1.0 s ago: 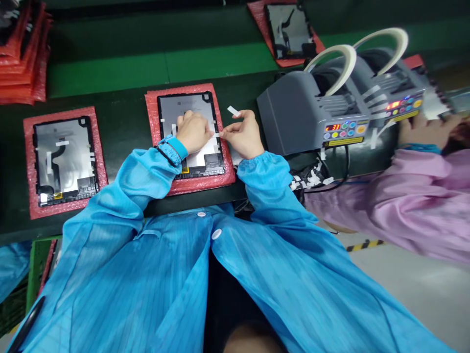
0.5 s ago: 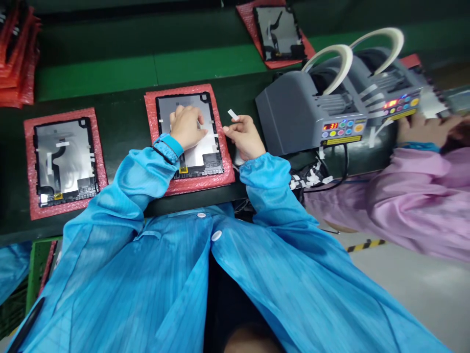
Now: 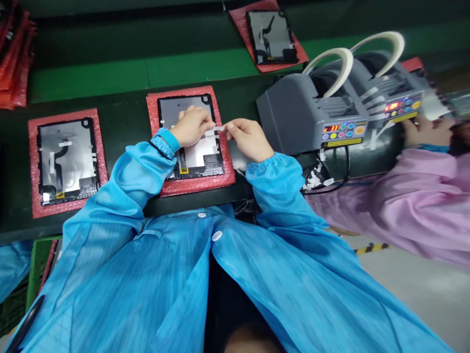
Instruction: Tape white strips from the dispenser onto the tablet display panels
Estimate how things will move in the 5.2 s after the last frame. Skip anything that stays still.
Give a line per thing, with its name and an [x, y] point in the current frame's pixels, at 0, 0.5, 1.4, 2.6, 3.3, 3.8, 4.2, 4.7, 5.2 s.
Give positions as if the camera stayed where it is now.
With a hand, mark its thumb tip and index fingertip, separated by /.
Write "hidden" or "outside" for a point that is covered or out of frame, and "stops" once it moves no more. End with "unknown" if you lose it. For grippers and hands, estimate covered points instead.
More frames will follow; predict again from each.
tablet display panel on red bubble wrap: [271, 37] [271, 37] [271, 37] [215, 17] [191, 144] [194, 138] [187, 140] [186, 141] [196, 141]
left hand: [212, 125]/[209, 130] [210, 125]/[205, 131] [208, 130]/[204, 128] [154, 79]/[155, 78] [159, 129]/[154, 116] [160, 130]/[152, 115] [157, 131]/[155, 117] [180, 152]/[183, 143] [181, 151]/[180, 139]
right hand: [221, 121]/[222, 133] [215, 128]/[219, 132] [222, 134]/[215, 135] [223, 19]/[230, 16] [217, 152]/[228, 143] [220, 136]/[228, 140] [216, 139]/[218, 143] [218, 145]/[221, 145] [340, 143]/[321, 160]

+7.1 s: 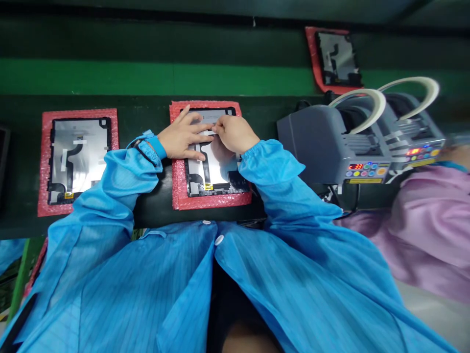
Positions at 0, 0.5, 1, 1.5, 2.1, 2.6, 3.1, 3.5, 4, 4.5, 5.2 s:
white tape strip: hidden hidden hidden [352, 187] [382, 192] [359, 160] [303, 136] [268, 126] [263, 127] [258, 138] [244, 143]
white tape strip: hidden hidden hidden hidden [343, 183] [292, 178] [259, 157] [240, 148] stops
left hand: [211, 160]/[210, 143] [209, 161]/[212, 139] [214, 154]/[215, 132] [210, 140]/[212, 128] [251, 141]/[245, 128] [293, 175]/[271, 165] [257, 153]/[240, 155] [235, 144]/[225, 147] [232, 147]/[226, 152] [241, 133]/[235, 136] [236, 140]/[229, 146]
right hand: [211, 126]/[213, 132] [216, 129]/[229, 132] [307, 186]/[303, 201] [355, 185]/[345, 194] [356, 181]/[366, 187] [295, 177]/[334, 163] [260, 152]/[288, 141] [238, 142]/[256, 126] [234, 143]/[249, 129] [247, 141]/[254, 144] [240, 140]/[247, 145]

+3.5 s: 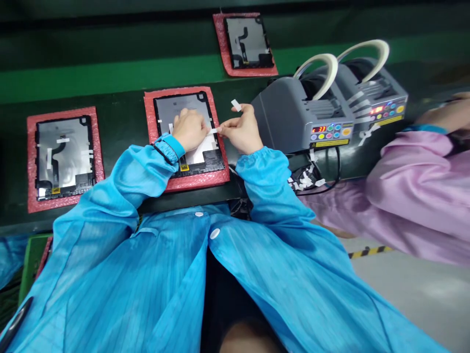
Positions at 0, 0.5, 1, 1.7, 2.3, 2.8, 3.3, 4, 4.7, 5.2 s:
tablet display panel on red bubble wrap: [248, 42] [248, 42] [248, 42] [248, 42] [248, 42] [248, 42] [172, 28] [178, 128] [187, 134] [183, 131]
white tape strip: [236, 105] [232, 108] [224, 115] [214, 123] [211, 127] [209, 128] [209, 128] hidden hidden hidden
white tape strip: hidden hidden hidden hidden hidden hidden hidden hidden [314, 153] [231, 119]
left hand: [209, 127]/[202, 132] [207, 130]/[202, 136] [210, 114]/[207, 118] [208, 122]/[202, 129] [206, 124]/[201, 129] [166, 76]/[167, 79] unknown
right hand: [211, 125]/[227, 108] [209, 126]/[223, 112] [215, 120]/[224, 123] [211, 121]/[219, 126] [213, 127]/[217, 129] [228, 83]/[231, 90] [189, 54]/[199, 50] [207, 133]/[222, 142] [324, 148]/[309, 162] [237, 120]/[239, 131]

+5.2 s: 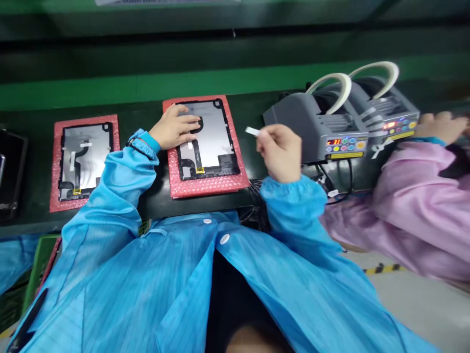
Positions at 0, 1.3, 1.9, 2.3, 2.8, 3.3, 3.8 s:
white tape strip: [253, 130] hidden hidden hidden [210, 121] hidden hidden
white tape strip: hidden hidden [336, 167] [359, 160] [343, 143] [268, 117] [249, 112]
white tape strip: hidden hidden hidden [331, 163] [296, 154] [242, 138] [230, 135]
left hand: [196, 136]/[201, 128] [203, 139]/[205, 123] [236, 159]/[236, 144] [239, 157]/[238, 144] [261, 150]/[257, 142] [234, 137]/[227, 141] [225, 133]/[220, 138]
right hand: [256, 131]/[257, 141] [271, 140]/[272, 155] [345, 164]/[331, 175] [352, 161]/[346, 170] [304, 154]/[330, 152] [246, 140]/[265, 125] [228, 134]/[245, 118]

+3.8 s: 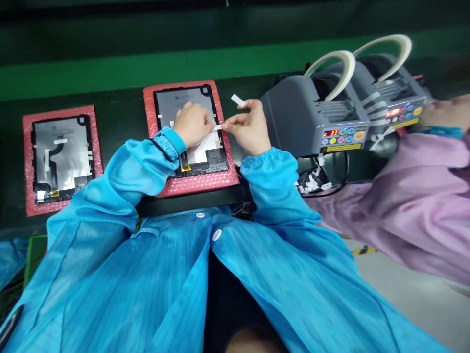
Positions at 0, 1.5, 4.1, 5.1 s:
tablet display panel on red bubble wrap: [62, 159] [62, 159] [80, 145] [203, 136]
white tape strip: [238, 100] [218, 118] [206, 126] hidden
left hand: [213, 124]/[207, 130] [212, 116]/[206, 122] [52, 162]/[47, 168] [172, 154]/[162, 149]
right hand: [215, 125]/[234, 106] [224, 112]/[227, 121] [92, 128]/[94, 127] unknown

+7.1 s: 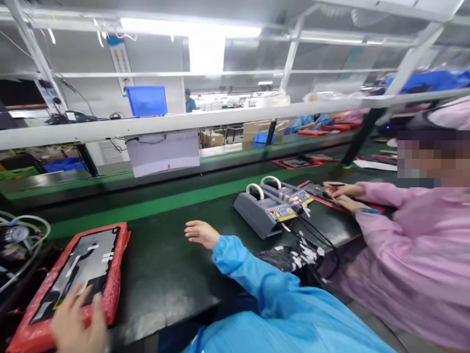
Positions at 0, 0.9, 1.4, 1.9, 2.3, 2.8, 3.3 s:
right hand: [186, 232]/[186, 226] [254, 268]/[254, 262] [252, 228]/[259, 227] [263, 191]/[263, 187] [292, 113]/[288, 116] [291, 96]/[285, 100] [287, 104]/[286, 104]

